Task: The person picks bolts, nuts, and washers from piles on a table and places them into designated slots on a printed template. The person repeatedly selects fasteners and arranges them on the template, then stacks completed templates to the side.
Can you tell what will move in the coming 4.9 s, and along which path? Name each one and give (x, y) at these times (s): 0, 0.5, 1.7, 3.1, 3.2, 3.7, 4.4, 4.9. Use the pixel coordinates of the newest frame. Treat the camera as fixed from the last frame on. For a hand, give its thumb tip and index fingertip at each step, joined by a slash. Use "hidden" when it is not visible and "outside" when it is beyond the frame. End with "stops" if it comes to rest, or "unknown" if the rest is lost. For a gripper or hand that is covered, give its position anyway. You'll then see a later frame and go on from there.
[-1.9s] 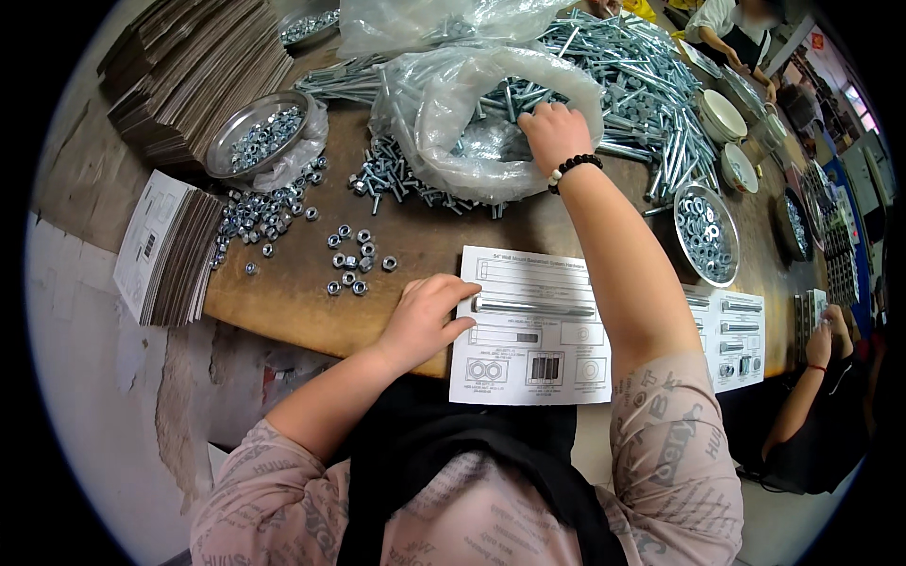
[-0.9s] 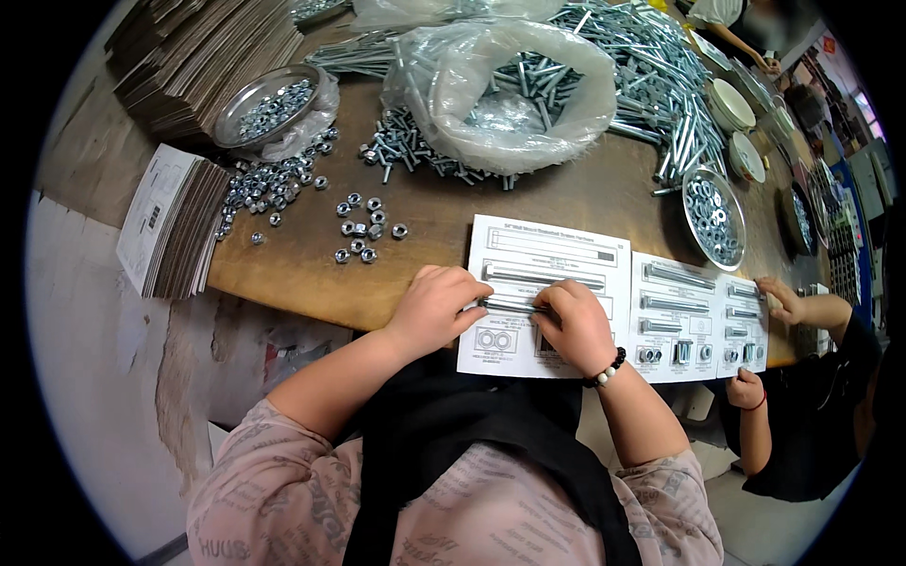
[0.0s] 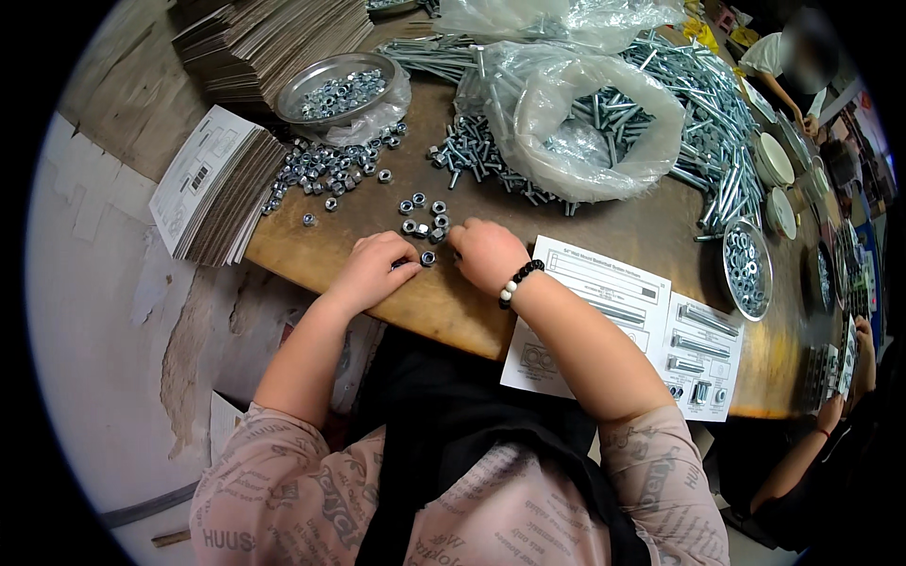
steel lock nut: (401, 262) (405, 266) (536, 356) stops
steel lock nut: (428, 259) (427, 258) (550, 361) stops
bunch of short bolts: hidden hidden hidden hidden hidden (473, 181) (464, 189) (604, 349)
left hand: (414, 269)/(411, 258) (411, 275)/(409, 253) (535, 320)/(542, 303) (439, 211)/(439, 190) (439, 202)/(438, 178) (441, 197)/(437, 186) (438, 185)/(441, 179) (550, 299)/(560, 295)
right hand: (460, 254)/(462, 246) (438, 268)/(438, 249) (597, 332)/(601, 314) (472, 208)/(477, 205) (475, 196)/(479, 194) (479, 186)/(481, 187) (472, 202)/(471, 200) (618, 351)/(610, 341)

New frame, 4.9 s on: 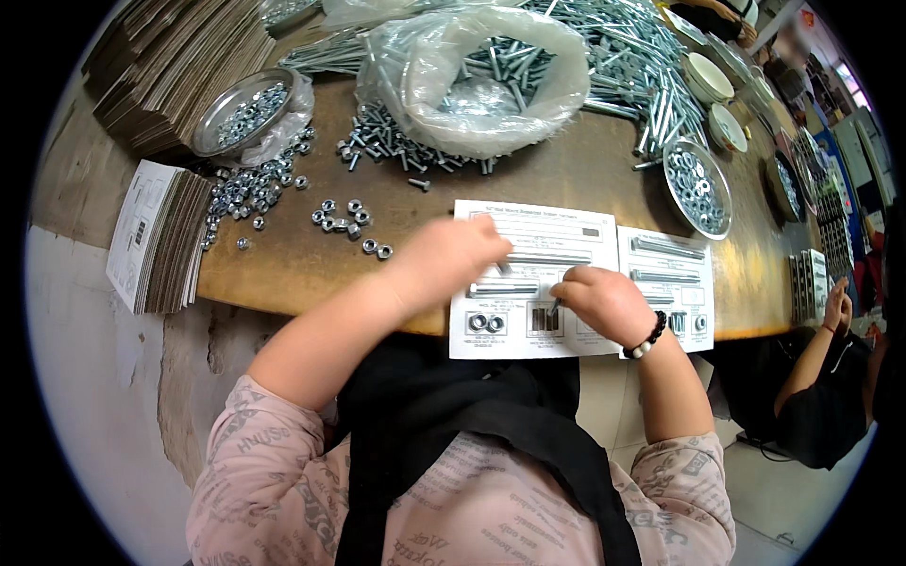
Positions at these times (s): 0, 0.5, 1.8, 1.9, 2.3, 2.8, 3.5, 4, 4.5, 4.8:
bunch of short bolts: (556, 301) (554, 316) (549, 320) stops
small stack of washers: hidden hidden hidden hidden hidden hidden (694, 187) (617, 276) (603, 288) (599, 302)
left hand: (484, 261)/(495, 255) (537, 308)/(544, 300) (537, 341)/(550, 305) (538, 340)/(552, 303) (544, 343)/(555, 303) (483, 311)/(489, 286) (487, 290)/(490, 267) (601, 300)/(632, 252) (590, 306)/(610, 280) (579, 327)/(589, 316)
right hand: (573, 300)/(561, 292) (585, 308)/(586, 291) (562, 314)/(563, 306) (562, 312)/(562, 303) (576, 301)/(578, 284) (691, 205)/(696, 200) (691, 189)/(691, 188) (613, 272)/(596, 262) (672, 214)/(662, 208) (684, 213)/(674, 207)

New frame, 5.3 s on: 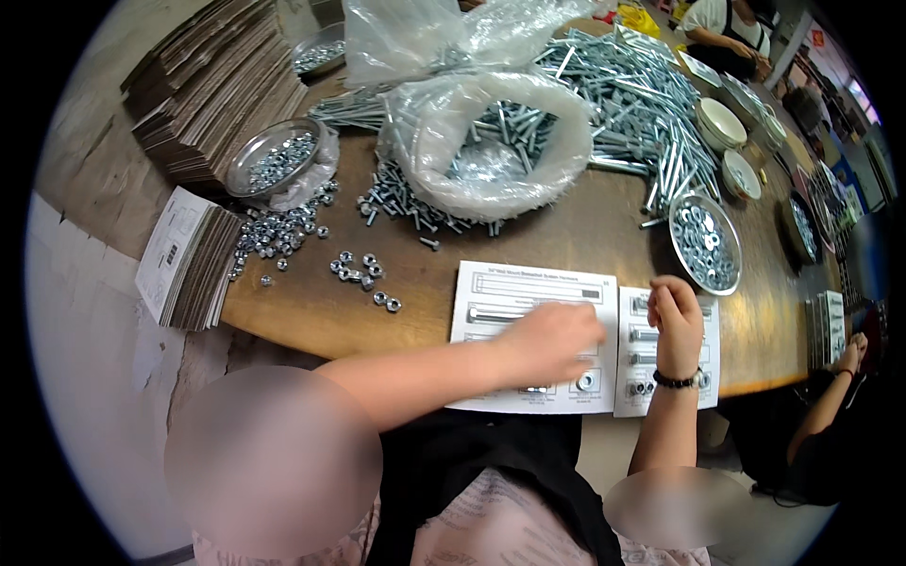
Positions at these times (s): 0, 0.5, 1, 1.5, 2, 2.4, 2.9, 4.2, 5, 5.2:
template card filled with fasteners: (668, 351) (668, 351) (668, 351) (668, 351) (668, 351) (668, 351) (663, 354) (684, 378) (667, 363) (614, 342)
extra-long hex bolt: hidden hidden hidden (513, 250) (542, 285) (541, 286) (541, 286) (541, 286) (541, 286) hidden
left hand: (580, 353)/(591, 334) (357, 109)/(348, 101) (334, 95)/(336, 95) (419, 239)/(430, 228) (484, 290)/(491, 273) (478, 282)/(486, 265) (575, 372)/(589, 356) (656, 378)/(656, 376) (606, 360)/(608, 330) (531, 335)/(537, 304)
right hand: (660, 291)/(654, 285) (644, 321)/(638, 314) (629, 302)/(624, 294) (580, 280)/(590, 243) (599, 295)/(597, 286) (629, 296)/(629, 286) (717, 391)/(718, 392) (722, 412)/(720, 403) (717, 407)/(715, 393) (675, 390)/(675, 375)

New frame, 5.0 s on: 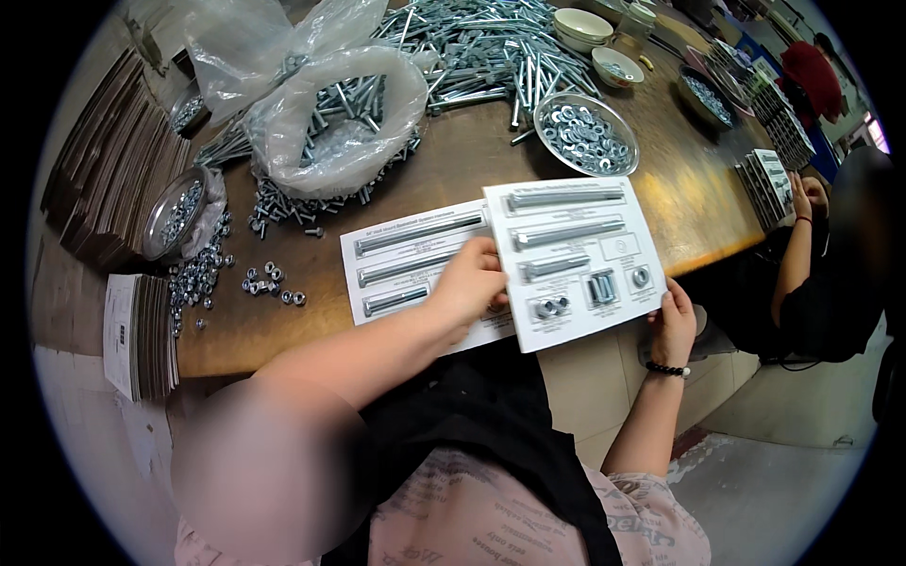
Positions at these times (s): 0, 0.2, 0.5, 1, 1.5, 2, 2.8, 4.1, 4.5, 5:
template card filled with fasteners: (578, 260) (500, 256) (435, 279) (437, 280) (466, 277) (602, 263) (691, 244) (730, 224) stops
left hand: (508, 279)/(504, 250) (416, 279)/(416, 249) (355, 305)/(359, 279) (350, 285)/(357, 269) (370, 267)/(385, 257) (537, 244)/(537, 237) (624, 266)/(613, 237) (509, 319)/(520, 286) (253, 275)/(233, 252) (148, 354)/(133, 352)
right hand: (665, 290)/(659, 277) (606, 286)/(600, 272) (541, 307)/(542, 290) (543, 316)/(550, 298) (583, 314)/(577, 303) (606, 326)/(593, 308) (691, 294)/(688, 283) (732, 297)/(728, 295) (633, 231)/(633, 218) (499, 243)/(491, 230)

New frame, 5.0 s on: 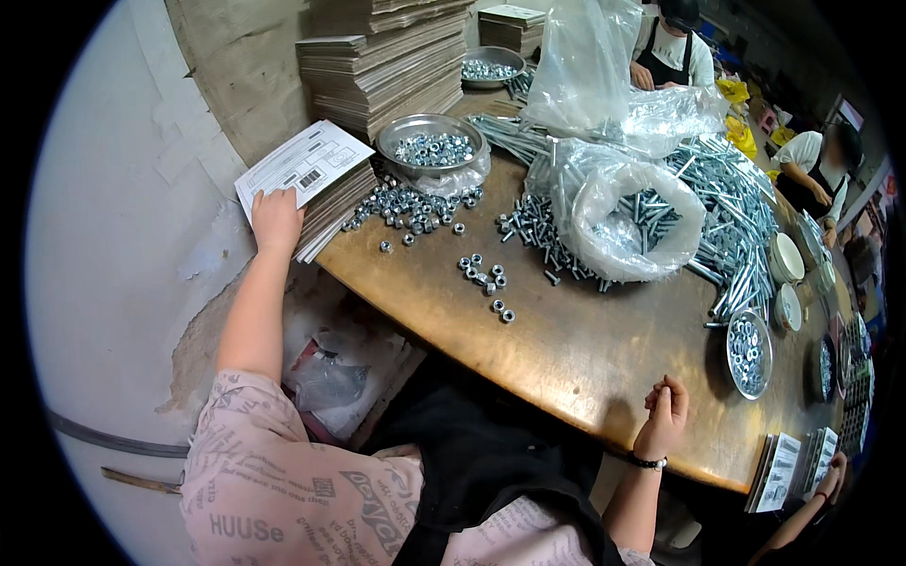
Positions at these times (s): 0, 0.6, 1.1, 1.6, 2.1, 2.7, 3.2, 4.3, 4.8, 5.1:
printed template card: (303, 170) (583, 372) (588, 378) stops
steel lock nut: (497, 306) (497, 306) (497, 306) (486, 315) (522, 354) (535, 387) stops
steel lock nut: (507, 316) (507, 316) (507, 316) (504, 320) (555, 358) (551, 391) stops
left hand: (299, 212)/(288, 195) (529, 403)/(556, 384) (503, 306)/(510, 284) (486, 325)/(491, 308) (519, 367)/(525, 349) (529, 378)/(540, 356) (512, 245)/(518, 228) (578, 402)/(576, 399) (570, 387)/(582, 375) (566, 422)/(588, 397)
right hand: (664, 389)/(665, 377) (714, 397)/(716, 386) (600, 346)/(603, 332) (505, 328)/(514, 323) (548, 369)/(552, 356) (566, 385)/(573, 369) (540, 280)/(555, 275) (607, 418)/(604, 405) (571, 411)/(582, 405) (596, 410)/(601, 405)

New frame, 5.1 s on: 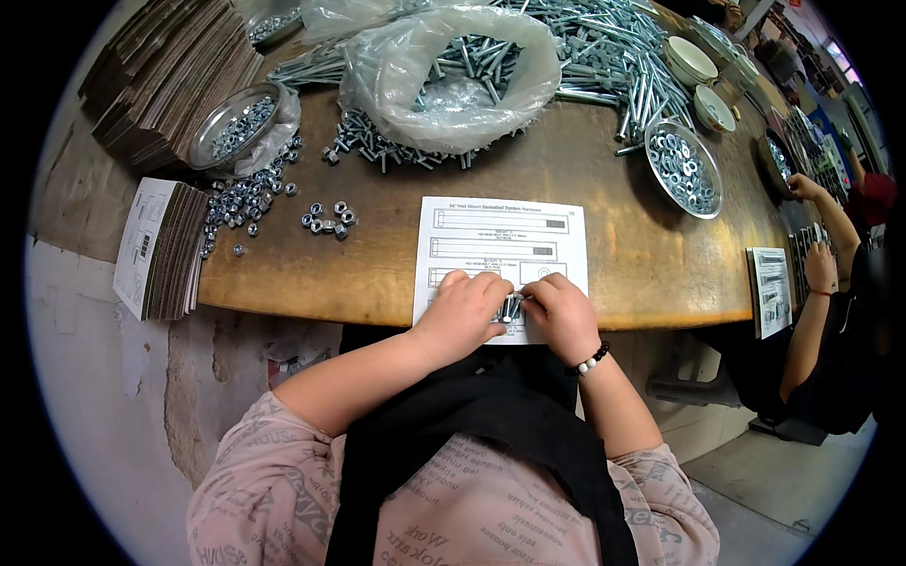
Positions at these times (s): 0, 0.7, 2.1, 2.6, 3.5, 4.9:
long hex bolt: hidden hidden (595, 156) (489, 253) (495, 251) (499, 263)
left hand: (498, 329)/(507, 293) (502, 322)/(499, 280) (480, 94)/(496, 83) (468, 89)/(471, 88) (443, 281)/(444, 265) (305, 59)/(307, 54)
right hand: (527, 301)/(529, 293) (544, 263)/(544, 248) (624, 160)/(615, 165) (543, 265)/(529, 247) (554, 259)/(549, 245) (574, 246)/(571, 239)

